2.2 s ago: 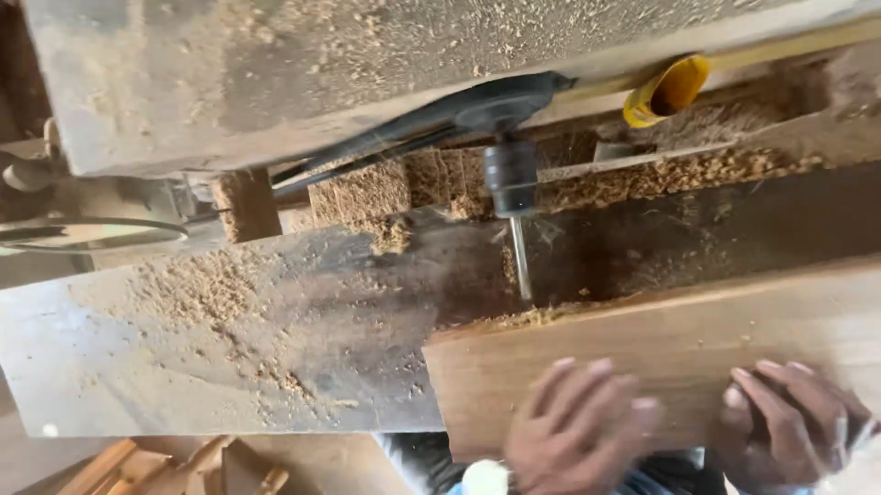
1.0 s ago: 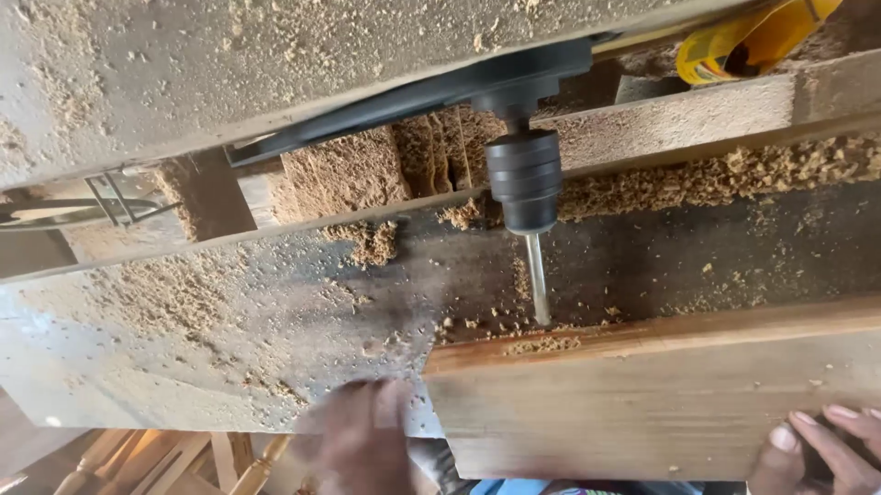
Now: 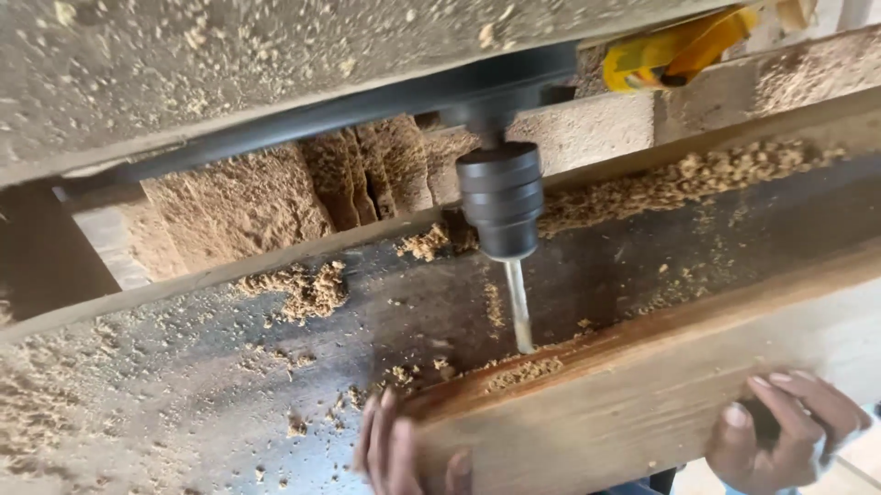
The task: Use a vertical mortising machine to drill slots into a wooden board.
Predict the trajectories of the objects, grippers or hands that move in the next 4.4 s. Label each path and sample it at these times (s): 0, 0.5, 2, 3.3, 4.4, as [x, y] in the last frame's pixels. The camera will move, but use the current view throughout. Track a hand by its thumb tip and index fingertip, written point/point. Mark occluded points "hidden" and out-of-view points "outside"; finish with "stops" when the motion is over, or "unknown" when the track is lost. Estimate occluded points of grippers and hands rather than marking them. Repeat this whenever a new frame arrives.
wooden board: [647, 385] [637, 389] [622, 383] [633, 385] [608, 377]
left hand: [465, 446]/[426, 419] [500, 449]/[548, 412] [449, 434]/[437, 415] [420, 436]/[401, 412] [364, 472]/[352, 466]
right hand: [744, 410]/[757, 390] [725, 413]/[747, 368] [703, 404]/[715, 374] [710, 398]/[716, 378] [705, 382]/[711, 367]

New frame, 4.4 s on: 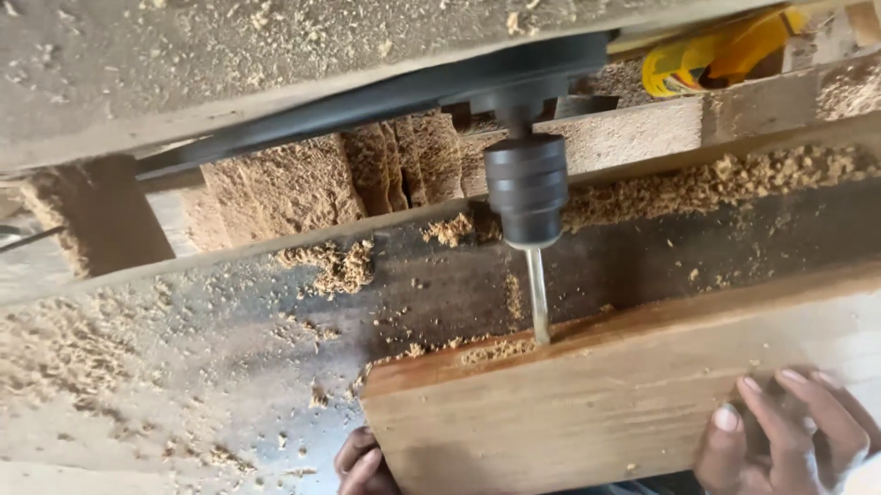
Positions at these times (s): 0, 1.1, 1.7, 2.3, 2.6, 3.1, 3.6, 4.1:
wooden board: [633, 392] [709, 414] [723, 406] [736, 409] [733, 399] [731, 395] [716, 384] [713, 382]
left hand: [384, 468]/[373, 461] outside/[381, 465] outside/[386, 463] outside/[387, 459] outside/[383, 455] outside/[381, 449] [338, 494]/[372, 444] outside/[369, 446]
right hand: [739, 404]/[745, 389] [761, 413]/[761, 395] [769, 407]/[770, 389] [781, 405]/[782, 388] [779, 401]/[782, 386] [780, 397]/[781, 380] [777, 389]/[778, 373] [779, 385]/[779, 371]

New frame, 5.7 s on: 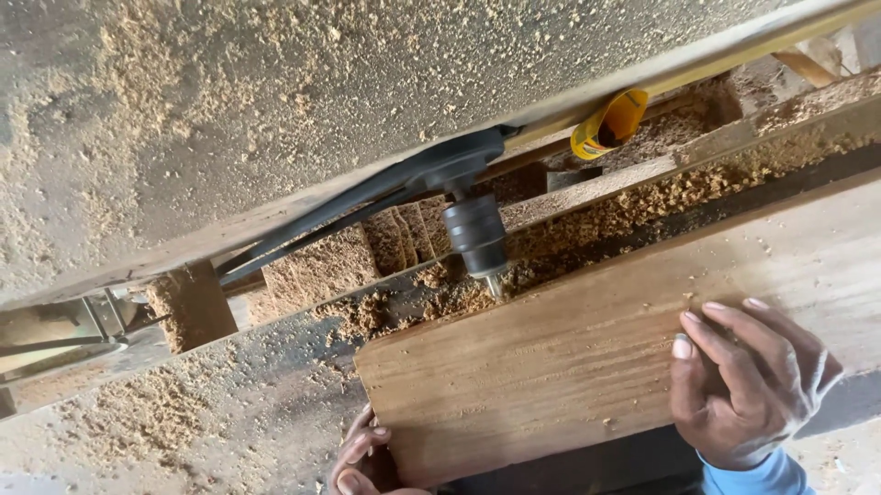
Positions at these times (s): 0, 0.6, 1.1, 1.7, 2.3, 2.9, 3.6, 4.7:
wooden board: [626, 338] [627, 332] [632, 332] [677, 376] [676, 398] [628, 413] [610, 401] [606, 394]
right hand: [691, 332]/[691, 326] [693, 328]/[691, 324] [699, 326]/[693, 324] [692, 379]/[717, 333] [694, 398]/[715, 357] [690, 413]/[701, 373] [694, 408]/[709, 375] [701, 405]/[720, 369]

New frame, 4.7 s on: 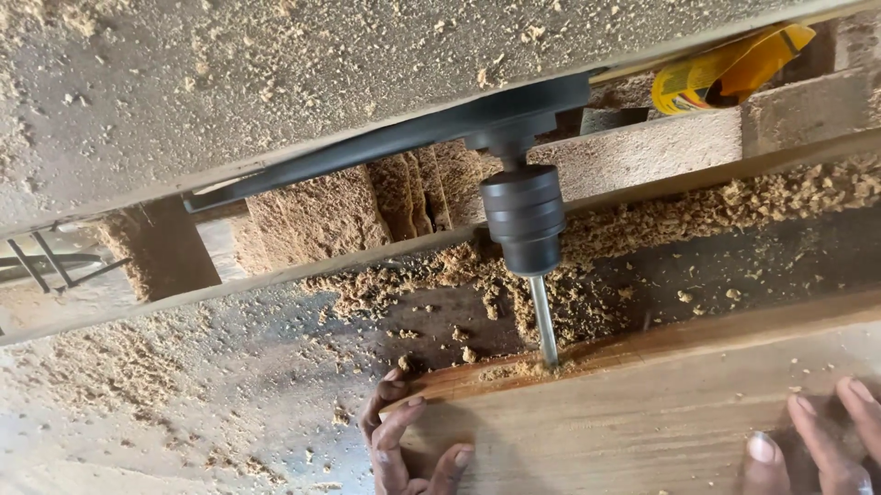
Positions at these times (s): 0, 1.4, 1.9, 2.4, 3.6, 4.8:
wooden board: [654, 419] [666, 402] [674, 392] [700, 388] [686, 448] [658, 450]
left hand: [470, 451]/[427, 404] [461, 424]/[413, 365] [459, 411]/[416, 349] [457, 406]/[403, 331] outside [461, 481]/[416, 448]
right hand: [765, 443]/[803, 408] [789, 428]/[805, 394] [801, 406]/[812, 385] [822, 399]/[833, 382] [770, 475]/[793, 460] [777, 484]/[796, 468]

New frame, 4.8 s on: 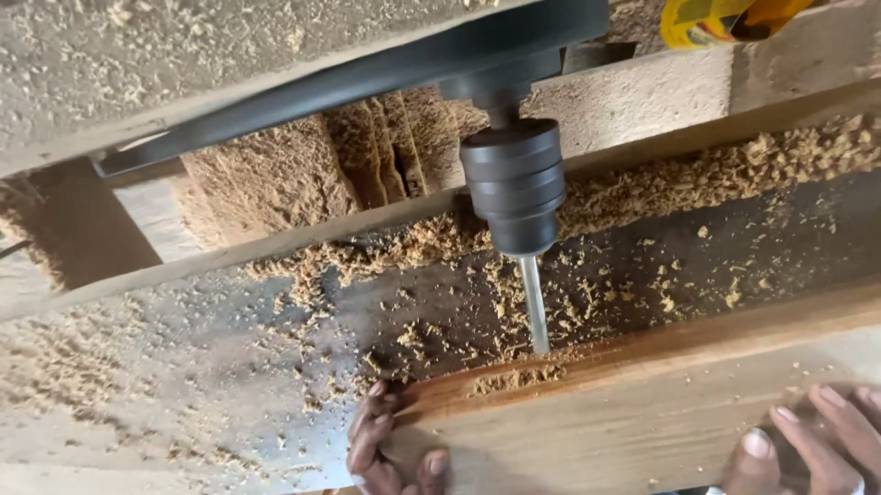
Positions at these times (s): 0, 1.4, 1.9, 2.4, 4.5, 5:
wooden board: [647, 412] [650, 401] [634, 384] [654, 373] hidden [665, 409]
left hand: [436, 448]/[387, 415] [430, 423]/[378, 386] [427, 412]/[371, 368] [417, 389]/[359, 339] unknown
right hand: [762, 439]/[784, 425] [761, 421]/[789, 402] [754, 428]/[774, 393] [787, 401]/[811, 381] unknown

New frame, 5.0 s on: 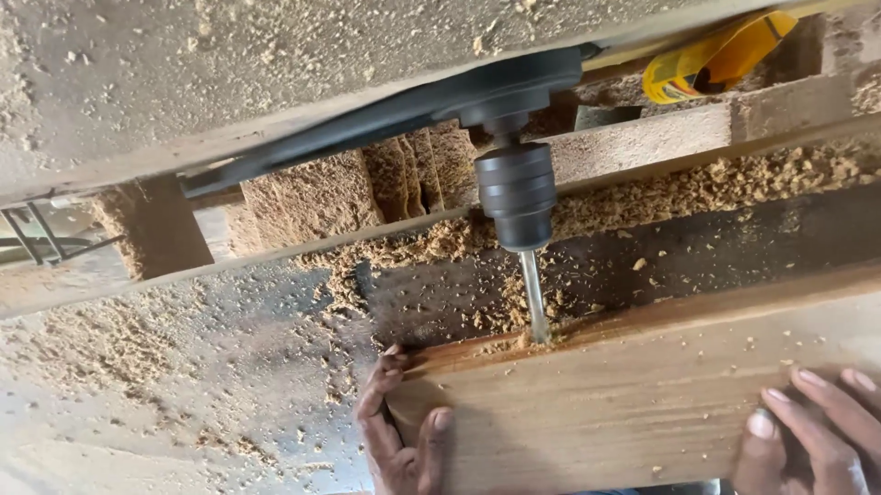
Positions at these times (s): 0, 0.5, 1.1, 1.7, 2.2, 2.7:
wooden board: [647, 395] [639, 383] [641, 359] [674, 352] [717, 355] [687, 422]
left hand: [447, 412]/[405, 373] [449, 394]/[404, 351] [449, 362]/[397, 312] [435, 353]/[378, 298] [446, 347]/[390, 292] [461, 437]/[404, 397]
right hand: [769, 416]/[776, 405] [778, 405]/[788, 385] [792, 384]/[802, 359] [805, 365]/[804, 353] [788, 364]/[795, 346] [745, 440]/[755, 417]

